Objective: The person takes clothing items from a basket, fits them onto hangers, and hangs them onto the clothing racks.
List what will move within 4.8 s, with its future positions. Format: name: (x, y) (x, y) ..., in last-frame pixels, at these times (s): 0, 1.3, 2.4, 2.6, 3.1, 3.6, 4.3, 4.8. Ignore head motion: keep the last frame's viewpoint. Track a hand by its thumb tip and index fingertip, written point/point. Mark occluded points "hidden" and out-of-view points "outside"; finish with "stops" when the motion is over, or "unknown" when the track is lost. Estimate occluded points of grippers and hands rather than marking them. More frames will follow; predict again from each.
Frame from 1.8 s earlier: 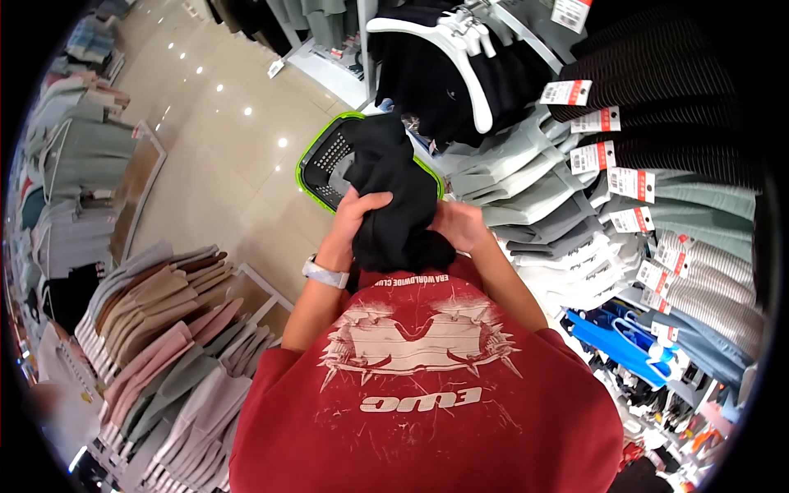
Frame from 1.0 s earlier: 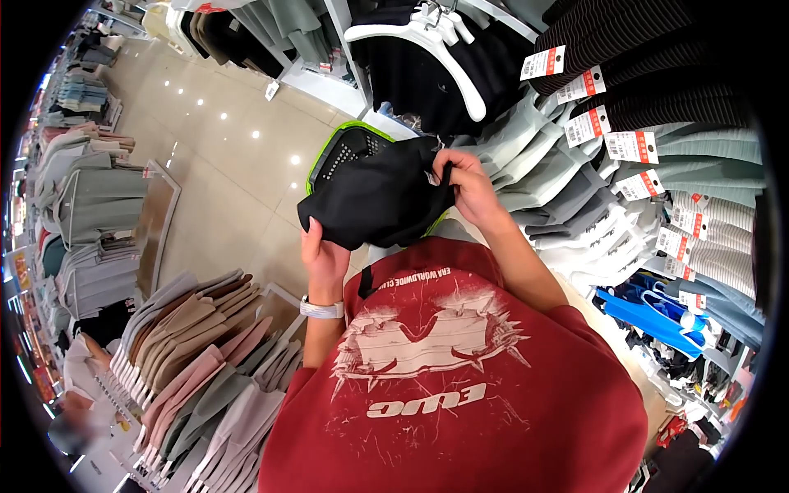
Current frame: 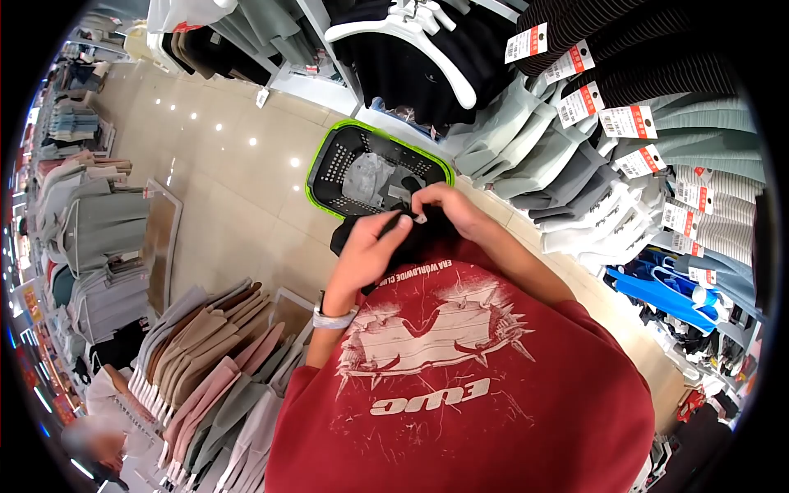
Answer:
black T-shirt: (401, 237) (385, 203) (386, 200) (391, 176) (370, 167) (341, 159) (298, 194) (311, 171)
white plastic hanger: (415, 37) (415, 37) (415, 37) (415, 37) (415, 37) (405, 31) (425, 100) (415, 114)
left hand: (410, 221)/(415, 223) (374, 204)/(376, 211) (367, 204)/(380, 199) (385, 197)/(396, 191) (320, 169)/(317, 175) (349, 159)/(342, 165) (270, 169)/(275, 182) (300, 158)/(299, 173)
right hand: (423, 198)/(423, 218) (453, 185)/(432, 168) (437, 183)/(412, 183) (438, 156)/(421, 140) (433, 134)/(439, 140) (401, 41)/(415, 25) (432, 105)/(418, 90) (417, 117)/(405, 103)

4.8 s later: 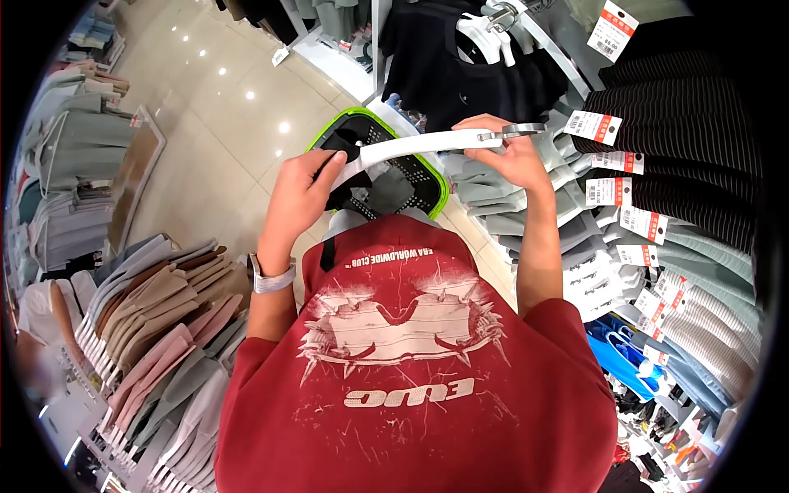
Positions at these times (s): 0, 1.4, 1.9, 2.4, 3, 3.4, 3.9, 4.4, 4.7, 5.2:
black T-shirt: (345, 170) (393, 206) (383, 189) (375, 199) (382, 179) (368, 193) (383, 194) (380, 210) (375, 207) (404, 183)
white plastic hanger: (456, 139) (417, 193) (405, 201) (376, 179) (358, 180) (348, 162) (349, 152) (365, 178) (357, 177) (357, 155)
left hand: (340, 154)/(330, 167) (415, 219)/(399, 182) (407, 219)/(406, 182) (365, 189)/(359, 164) (340, 185)/(336, 173) (330, 157)/(313, 165) (331, 144)/(316, 154) (362, 187)/(357, 168) (359, 193)/(355, 170) (352, 165)/(335, 154)
right hand: (470, 152)/(463, 133) (422, 215)/(426, 194) (441, 198)/(436, 171) (443, 179)/(448, 175) (469, 193)/(466, 183) (491, 203)/(484, 195) (508, 192)/(487, 183) (516, 184)/(502, 185) (518, 184)/(511, 191) (472, 212)/(476, 196)

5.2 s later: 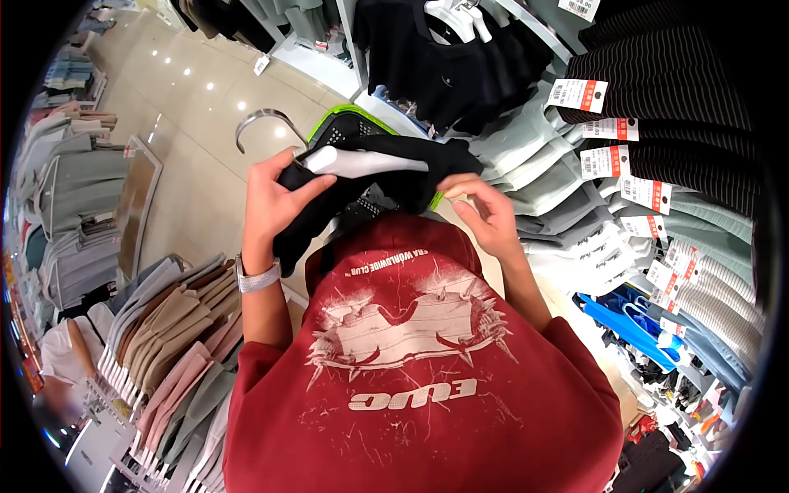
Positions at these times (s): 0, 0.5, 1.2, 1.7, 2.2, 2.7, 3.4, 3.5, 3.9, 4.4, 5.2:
black T-shirt: (382, 182) (389, 181) (404, 79) (405, 67) (412, 78) (401, 72) (420, 78) (422, 80) (441, 84) (426, 77) (426, 77)
white plastic hanger: (333, 160) (399, 160) (477, 22) (471, 23) (443, 25) (434, 23) (451, 25) stops
left hand: (327, 172)/(308, 164) (367, 177)/(362, 141) outside/(343, 3) outside (358, 57)/(356, 57) (420, 72)/(438, 80) (407, 141)/(397, 131) (406, 135)/(404, 137) (423, 83)/(420, 81) (385, 202)/(386, 204) (385, 197)/(385, 204)
right hand: (457, 202)/(459, 185) (436, 178)/(426, 149) (484, 62)/(495, 49) (485, 61)/(503, 49) (454, 58)/(468, 54) (446, 63)/(462, 60) (462, 67)/(479, 64) (457, 70)/(480, 63) (436, 163)/(437, 156) (408, 198)/(408, 199) (393, 186)/(397, 183)

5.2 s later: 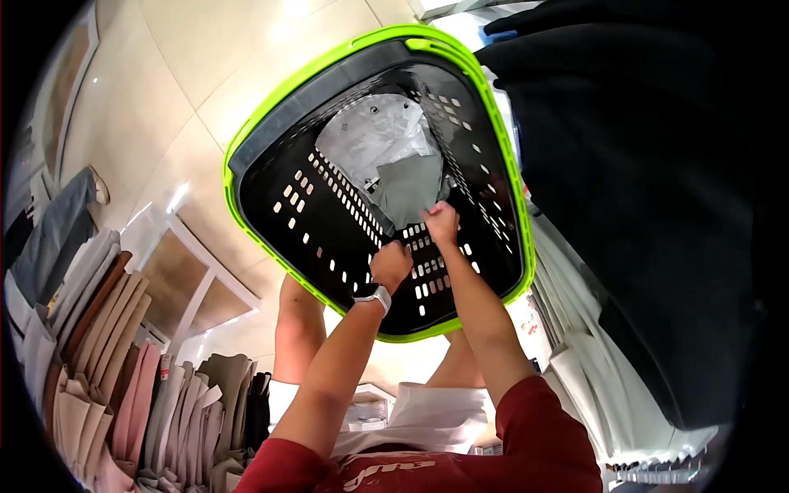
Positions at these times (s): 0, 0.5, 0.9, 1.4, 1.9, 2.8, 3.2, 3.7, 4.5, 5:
gray-green T-shirt: (408, 190) (399, 385) outside hidden hidden hidden hidden hidden hidden hidden
left hand: (409, 249)/(401, 255) (405, 358)/(426, 353) outside unknown
right hand: (426, 214)/(434, 211) (402, 470)/(401, 467) outside unknown

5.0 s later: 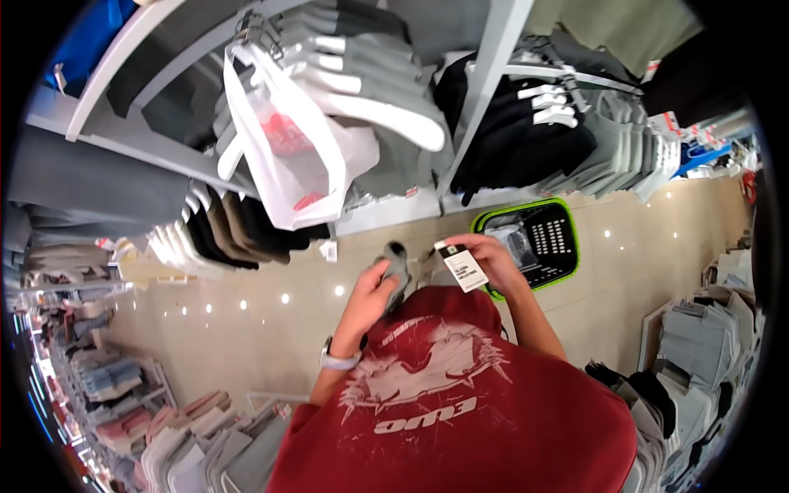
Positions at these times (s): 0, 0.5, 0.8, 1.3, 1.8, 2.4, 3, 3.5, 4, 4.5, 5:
gray-green T-shirt: (397, 274) (385, 238) (373, 244) (372, 218) (339, 241) (325, 249) (280, 242) (285, 242) (289, 239) (370, 233) (486, 205)
white plastic bag with red print: (296, 148) (296, 148) (296, 148) (296, 148) (296, 148) (322, 146) (310, 155) (310, 146) (293, 137) (441, 195) (529, 227)
white plastic hanger: (323, 101) (323, 101) (323, 101) (323, 101) (323, 101) (262, 114) (261, 128) (267, 125) stops
left hand: (397, 281)/(403, 275) (384, 253)/(390, 245) (360, 244)/(364, 237) (341, 237)/(342, 227) (331, 248)/(330, 240) (311, 212)/(320, 219) (310, 237)/(311, 236) (313, 237)/(317, 233) (318, 234)/(321, 229) (374, 252)/(371, 235) (497, 210)/(493, 197)
right hand: (474, 255)/(451, 246) (403, 243)/(405, 247) (397, 244)/(387, 245) (414, 218)/(404, 218) (262, 61)/(271, 50) (246, 27)/(253, 27) (244, 32)/(258, 26) (249, 46)/(267, 39) (215, 50)/(229, 52) (466, 120)/(466, 129) (540, 173)/(537, 179)

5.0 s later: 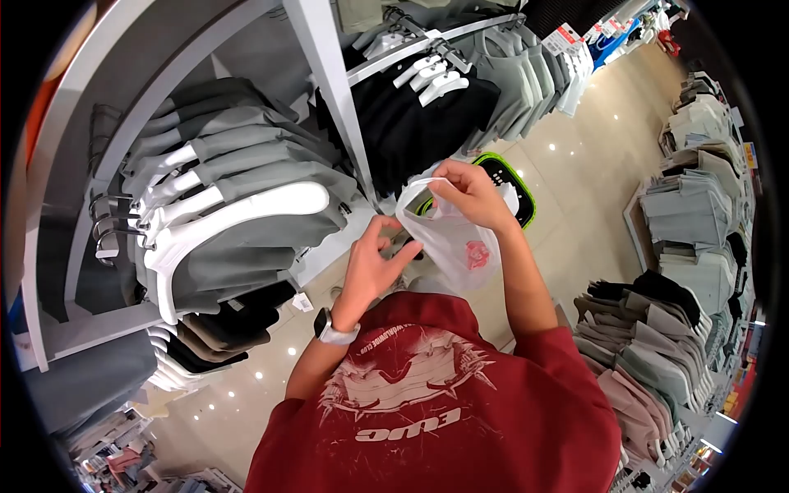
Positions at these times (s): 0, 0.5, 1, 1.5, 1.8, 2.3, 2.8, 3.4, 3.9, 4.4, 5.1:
gray-green T-shirt: (394, 246) (426, 203) (452, 140) (458, 129) (458, 134) (457, 135) (428, 151) (329, 264) (298, 290) (279, 314) (246, 373)
white plastic bag with red print: (454, 234) (471, 189) (485, 109) (485, 109) (484, 106) (486, 110) (467, 119) stops
white plastic hanger: (175, 244) (175, 244) (175, 244) (175, 244) (175, 244) (175, 244) (175, 244) (175, 244) (175, 244) (198, 219) (210, 204)
left hand: (409, 246)/(399, 233) (442, 146)/(436, 149) (463, 76)/(457, 82) (457, 66)/(453, 79) (453, 67)/(450, 82) (451, 71)/(450, 81) (427, 152)/(426, 130) (281, 300)/(275, 283) (257, 316)/(260, 305) (260, 339)/(268, 336) (223, 373)/(226, 372)
right hand: (435, 185)/(436, 191) (471, 133)/(470, 137) (476, 57)/(477, 56) (461, 53)/(453, 47) (465, 51)/(458, 46) (473, 59)/(465, 54) (444, 150)/(443, 137) (401, 209)/(386, 208) (352, 230)/(355, 228) (205, 245)/(187, 221) (188, 261)/(181, 233)

